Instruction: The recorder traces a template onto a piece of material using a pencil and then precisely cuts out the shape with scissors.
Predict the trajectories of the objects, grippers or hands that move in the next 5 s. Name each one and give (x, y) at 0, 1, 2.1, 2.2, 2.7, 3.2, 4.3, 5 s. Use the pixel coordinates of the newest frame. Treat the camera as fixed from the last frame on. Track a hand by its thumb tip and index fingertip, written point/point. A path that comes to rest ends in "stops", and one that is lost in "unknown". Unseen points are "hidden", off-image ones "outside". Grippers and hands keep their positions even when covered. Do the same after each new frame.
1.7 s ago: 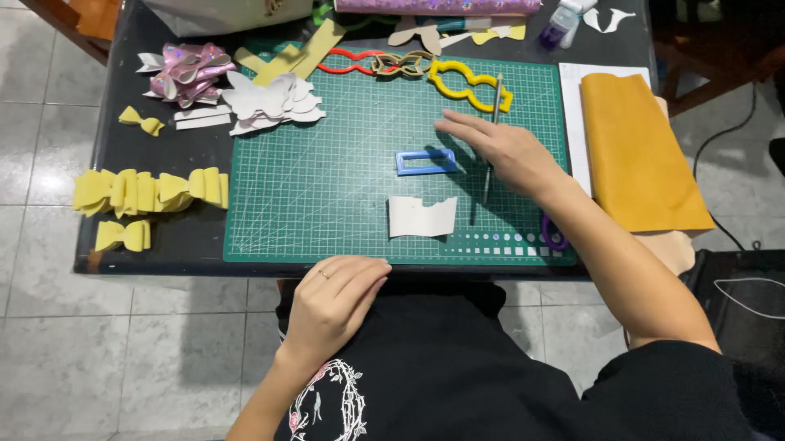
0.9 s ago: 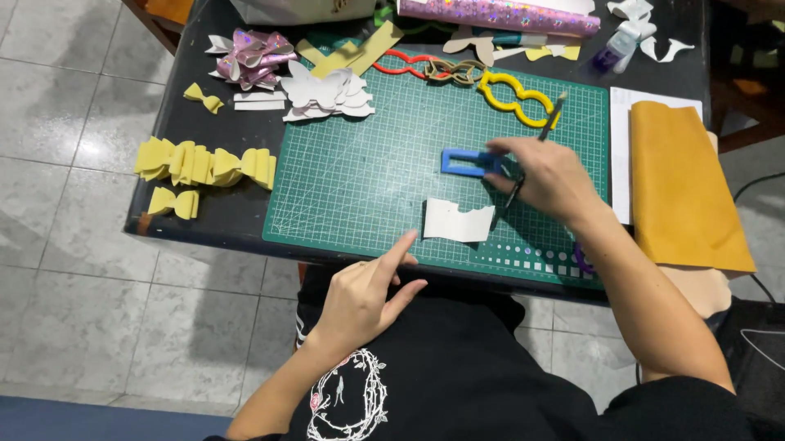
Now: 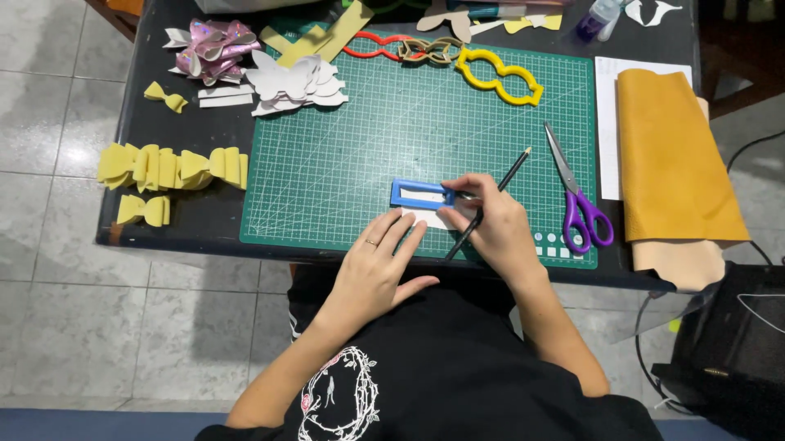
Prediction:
blue rectangular template: (422, 195) (455, 201) stops
black pencil: (488, 203) (520, 214) (524, 213) (524, 213) (524, 214) (525, 213) (524, 214) (545, 195)
left hand: (440, 277)/(424, 224) (439, 222)/(427, 203) (439, 210)/(429, 184) (439, 210)/(430, 184) (439, 210)/(431, 185) (439, 210)/(430, 186) (446, 209)/(438, 186) (446, 212)/(444, 191)
right hand: (439, 209)/(453, 187) (468, 215)/(492, 194) (474, 216)/(497, 191) (474, 215)/(497, 191) (476, 214)/(500, 193) (476, 215)/(500, 193) (474, 215)/(497, 198) (510, 192)/(523, 190)

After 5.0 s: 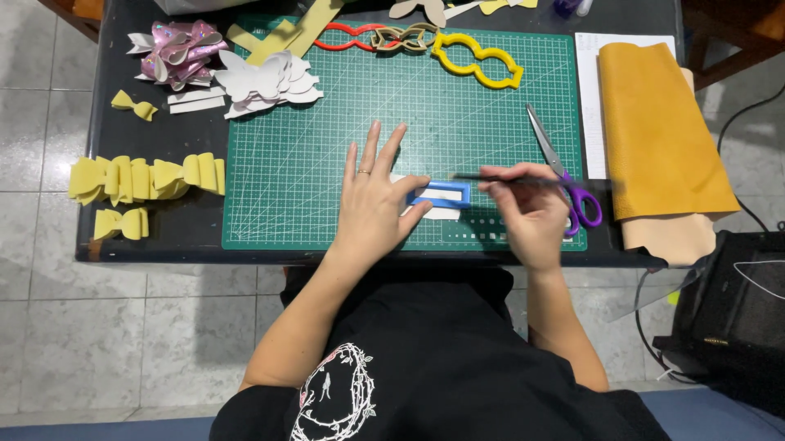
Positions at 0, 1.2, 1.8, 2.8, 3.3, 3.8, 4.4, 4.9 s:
blue rectangular template: (439, 195) (439, 195) (437, 198) (436, 194) (424, 195) (418, 194) (410, 193) (410, 195)
black pencil: (527, 181) (508, 189) (471, 193) (483, 194) (468, 194) (465, 193) (456, 192) (469, 195)
left hand: (430, 205)/(426, 183) (431, 206)/(427, 184) (424, 206)/(426, 183) (434, 208)/(427, 180) (428, 216)/(417, 180) (412, 214)/(401, 181) (410, 209)/(401, 181) (408, 208)/(401, 181)
right hand: (492, 180)/(505, 178) (476, 183)/(489, 188) (432, 192)/(443, 192) (446, 203)/(451, 184) (434, 202)/(438, 185) (430, 205)/(433, 184) (420, 205)/(424, 183) (430, 205)/(433, 183)

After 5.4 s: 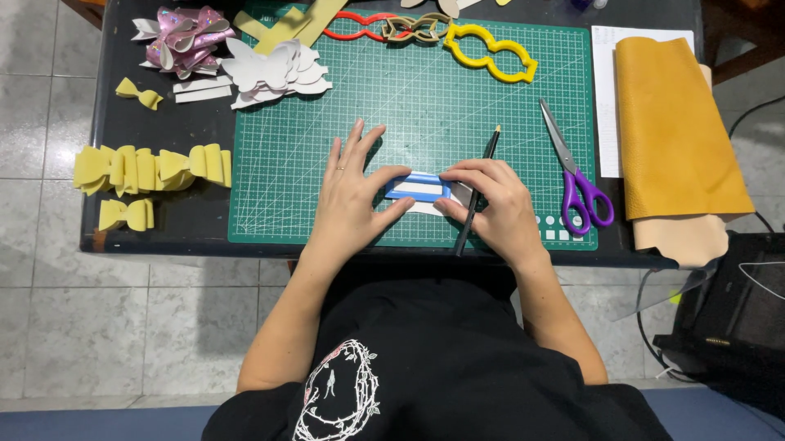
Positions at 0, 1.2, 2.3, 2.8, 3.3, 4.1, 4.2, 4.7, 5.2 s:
black pencil: (477, 190) (474, 190) (492, 180) (515, 176) (462, 181) (503, 194) (491, 195) (461, 201) (482, 181)
right hand: (438, 199)/(442, 176) (435, 198)/(439, 177) (468, 180)/(487, 171) (475, 175)/(492, 177) (415, 184)/(434, 180) (464, 182)/(481, 188) (447, 186)/(466, 188) (418, 190)/(433, 194) (436, 196)/(440, 174)

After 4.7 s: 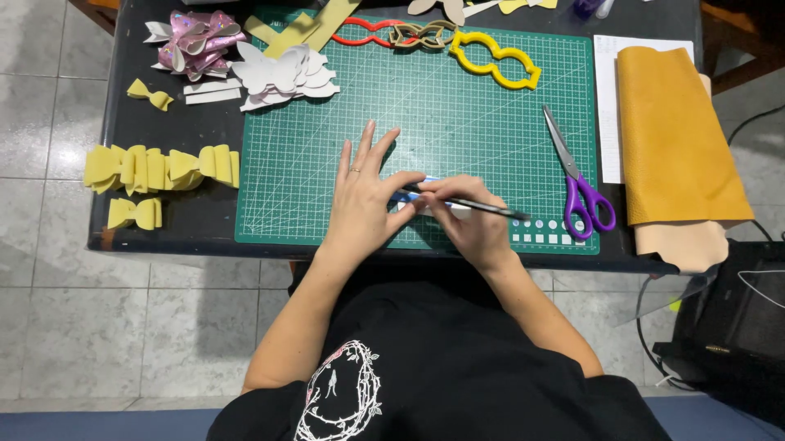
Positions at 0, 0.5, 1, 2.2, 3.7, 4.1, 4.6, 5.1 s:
blue rectangular template: (420, 190) (422, 191) (443, 195) (457, 199) (457, 200) (456, 201) (453, 201) (450, 202)
black pencil: (466, 203) (486, 184) (512, 195) (524, 204) (523, 203) (524, 202) (521, 195) (511, 202)
left hand: (425, 202)/(422, 180) (432, 208)/(422, 176) (432, 209)/(421, 162) (442, 211)/(440, 181) (449, 210)/(443, 186) stops
right hand: (424, 192)/(438, 195) (441, 199)/(445, 176) (465, 208)/(471, 187) (478, 209)/(482, 190) (477, 211)/(482, 190) (515, 197)/(496, 182) (474, 192)/(495, 192) (461, 194)/(479, 194)

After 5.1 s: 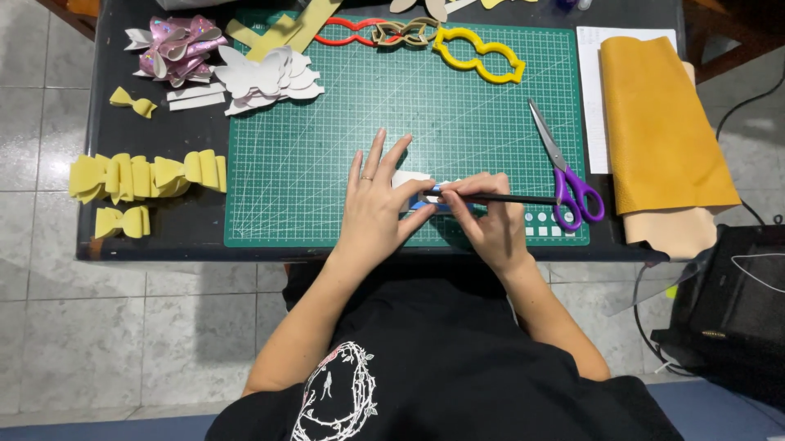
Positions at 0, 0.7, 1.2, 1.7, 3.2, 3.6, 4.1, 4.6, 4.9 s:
blue rectangular template: (437, 200) (441, 199) (440, 198) (440, 199) (412, 199) stops
black pencil: (495, 197) (526, 197) (488, 187) (502, 200) (470, 194) (471, 195) (478, 198) stops
left hand: (436, 208)/(431, 185) (437, 208)/(430, 185) (432, 210)/(430, 187) (438, 209)/(429, 185) (406, 217)/(402, 184) (408, 213)/(405, 187) stops
right hand: (446, 191)/(464, 190) (485, 189)/(500, 194) (444, 191)/(461, 187) (452, 210)/(455, 186) (424, 210)/(427, 190) (424, 210)/(427, 190) (429, 213)/(431, 190) stops

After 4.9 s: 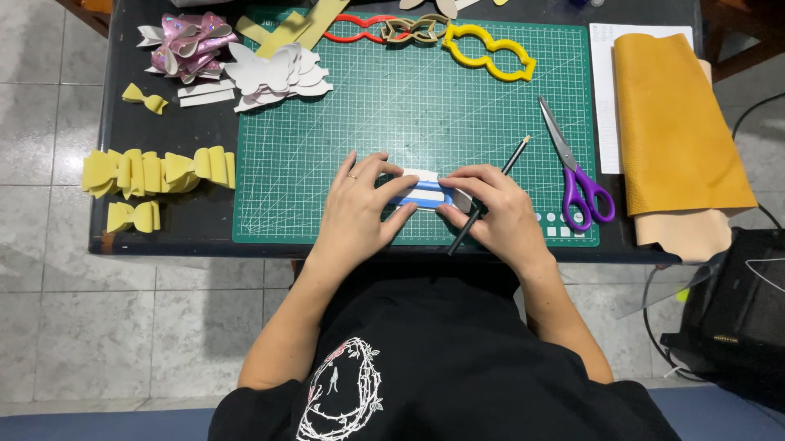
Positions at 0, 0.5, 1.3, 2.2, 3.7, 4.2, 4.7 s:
blue rectangular template: (421, 195) (422, 194) (421, 194) (420, 195) (419, 197) (421, 197) (425, 112)
black pencil: (488, 196) (488, 196) (494, 194) (504, 195) (464, 186) (515, 139) (519, 149)
left hand: (416, 206)/(415, 183) (418, 204)/(416, 182) (416, 204)/(416, 182) (415, 203)/(414, 183) (418, 207)/(417, 184) (421, 206)/(417, 184) (426, 123)/(416, 103)
right hand: (442, 207)/(442, 186) (440, 207)/(442, 186) (448, 197)/(448, 179) (463, 186)/(481, 189) (424, 189)/(443, 185) (520, 151)/(526, 144) (589, 200)/(600, 186)

